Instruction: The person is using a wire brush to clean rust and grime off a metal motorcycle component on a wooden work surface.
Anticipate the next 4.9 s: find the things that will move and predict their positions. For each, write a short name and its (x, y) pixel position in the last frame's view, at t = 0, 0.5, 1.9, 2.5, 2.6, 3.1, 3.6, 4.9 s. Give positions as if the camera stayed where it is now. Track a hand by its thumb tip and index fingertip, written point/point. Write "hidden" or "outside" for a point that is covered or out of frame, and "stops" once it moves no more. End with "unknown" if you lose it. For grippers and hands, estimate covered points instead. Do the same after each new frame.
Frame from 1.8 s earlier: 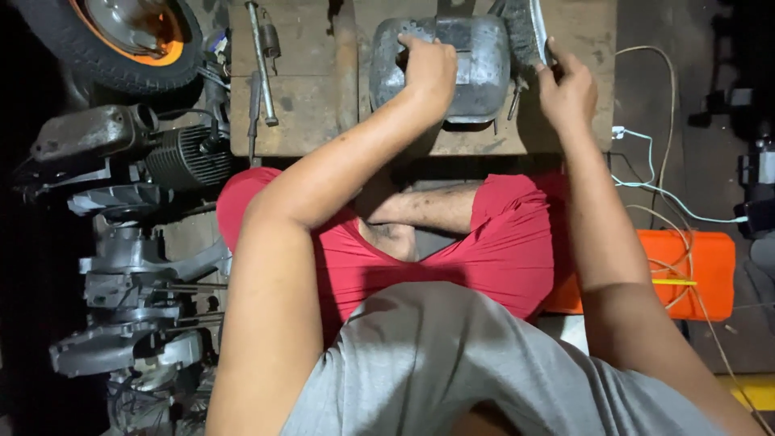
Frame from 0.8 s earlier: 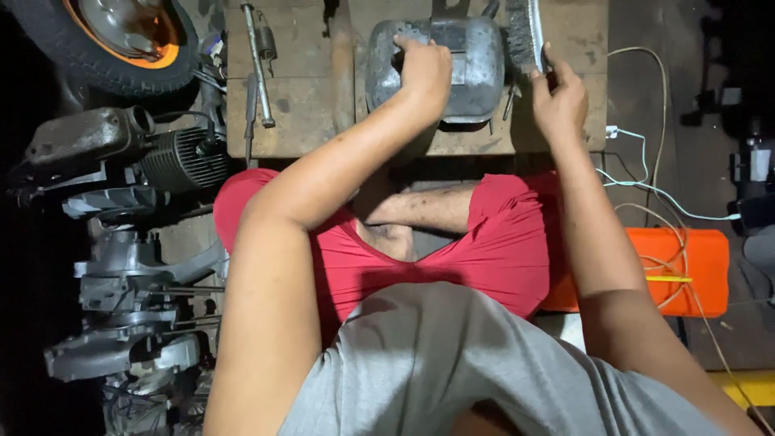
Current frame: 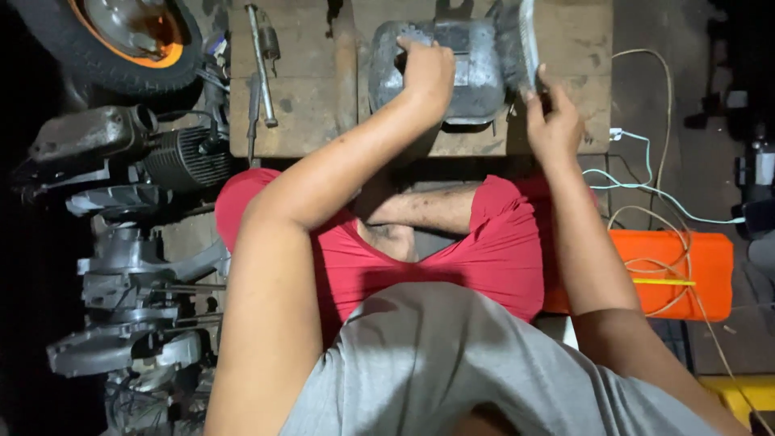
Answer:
wire brush: (522, 58) (525, 70) (521, 32) (522, 108) (519, 116) (497, 79) (482, 73) (484, 61)
grey metal muffler with curved pipe: (438, 71) (438, 71) (433, 68) (426, 88) (423, 87) (424, 86) (418, 87) (416, 75)
left hand: (434, 65)/(428, 40) (433, 69)/(431, 35) (428, 82)/(435, 42) (445, 109)/(422, 41) (444, 110)/(421, 48) (428, 121)/(422, 61) (423, 120)/(424, 47) (423, 134)/(428, 49)
right hand: (534, 94)/(546, 71) (531, 110)/(544, 88) (539, 61)/(550, 37) (543, 143)/(550, 119) (542, 153)/(548, 129) (511, 112)/(516, 93) (496, 111)/(500, 89) (496, 106)/(499, 79)

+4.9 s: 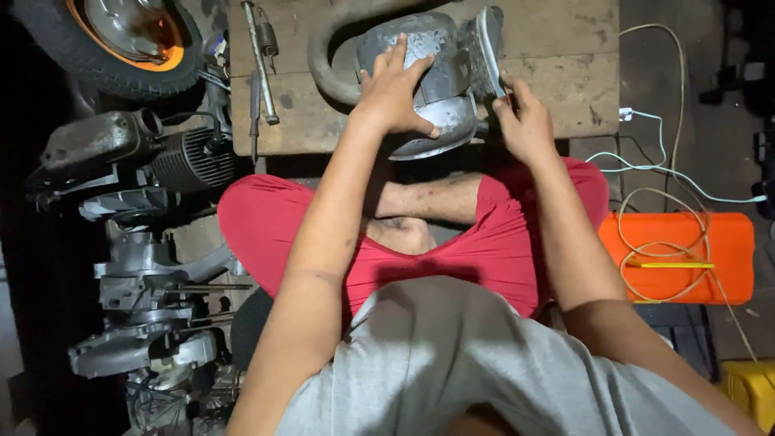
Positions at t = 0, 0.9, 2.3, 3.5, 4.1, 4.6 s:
wire brush: (487, 63) (487, 79) (493, 73) (492, 61) (491, 62) (493, 69)
grey metal muffler with curved pipe: (418, 82) (419, 99) (419, 91) stops
left hand: (428, 140)/(429, 55) (431, 149)/(434, 75) (434, 142)/(435, 70) (431, 149)/(435, 63) stops
right hand: (502, 108)/(504, 80) (497, 121)/(502, 101) (500, 118)/(506, 100) (500, 104)/(506, 77) (501, 105)/(506, 81) (502, 114)/(508, 88)

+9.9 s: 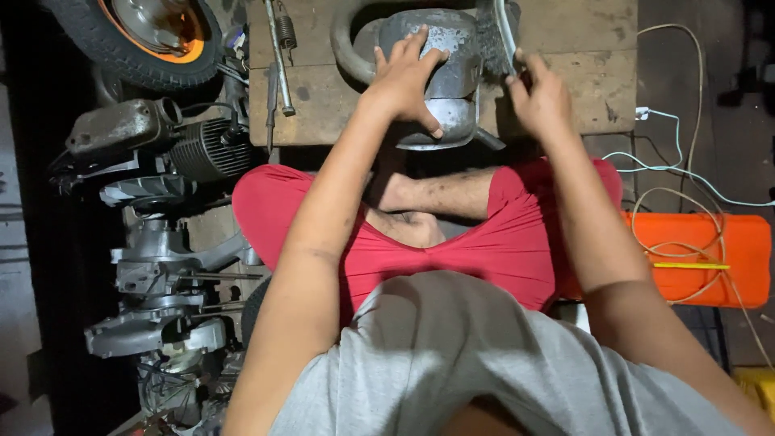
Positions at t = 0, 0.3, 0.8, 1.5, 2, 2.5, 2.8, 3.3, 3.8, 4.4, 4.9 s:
wire brush: (500, 39) (498, 99) (502, 69) (497, 93) (494, 102) (514, 80) (552, 45) (522, 34) (525, 32) (515, 28) (508, 31)
grey metal muffler with curved pipe: (427, 76) (426, 79) (429, 81) (428, 78) (429, 74) (428, 67) (447, 67) (453, 68) (451, 64) (437, 63) (434, 61)
left hand: (430, 137)/(442, 51) (422, 139)/(441, 53) (419, 141)/(441, 58) (437, 137)/(442, 58) (479, 94)/(451, 41) (466, 80)/(453, 40) (469, 84)/(464, 49) (460, 100)/(475, 38) (454, 112)/(456, 36) (459, 91)/(429, 16) (458, 92)/(433, 13)
right hand: (514, 82)/(521, 57) (511, 138)/(518, 114) (510, 113)/(520, 87) (502, 134)/(513, 111) (499, 144)/(509, 119) (532, 116)/(536, 91) (560, 57)/(566, 32) (534, 46)/(524, 17) (543, 88)/(542, 55) (534, 80)/(537, 50) (525, 93)/(528, 56)

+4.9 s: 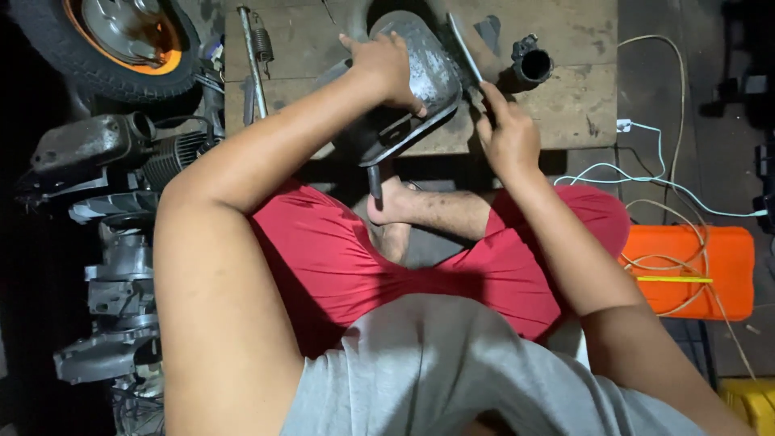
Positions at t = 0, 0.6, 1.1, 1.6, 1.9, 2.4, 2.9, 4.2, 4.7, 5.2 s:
wire brush: (465, 56) (459, 46) (456, 44) (461, 51) (460, 42) (459, 41) (456, 38) (458, 57) stops
right hand: (485, 117)/(485, 81) (478, 114)/(478, 76) (475, 113)/(476, 73) (473, 124)/(476, 78) (471, 118)/(477, 69) (467, 118)/(474, 70) (465, 115)/(469, 66) (472, 132)/(475, 85) stops

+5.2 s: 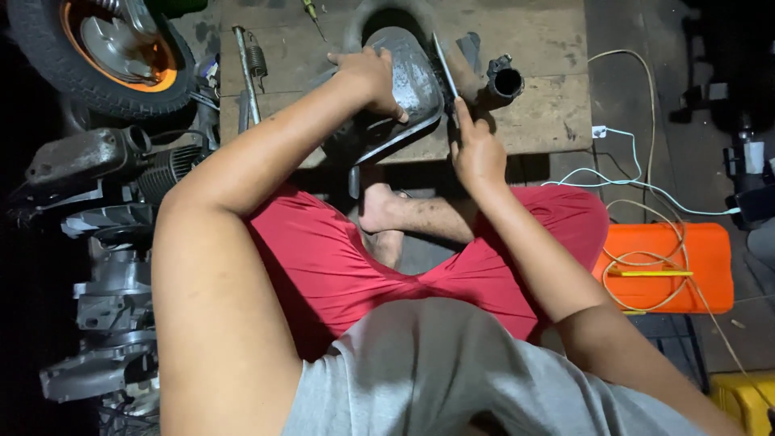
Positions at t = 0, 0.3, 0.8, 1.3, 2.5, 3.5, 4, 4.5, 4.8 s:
wire brush: (444, 73) (427, 43) (427, 46) (436, 54) (433, 51) (429, 55) (435, 69) (434, 63) (434, 56)
right hand: (459, 141)/(460, 98) (447, 107)/(443, 69) (449, 105)/(443, 69) (450, 118)/(447, 76) (449, 101)/(445, 63) (450, 115)/(446, 81) (447, 138)/(448, 94) (447, 134)/(448, 90) (447, 128)/(448, 82)

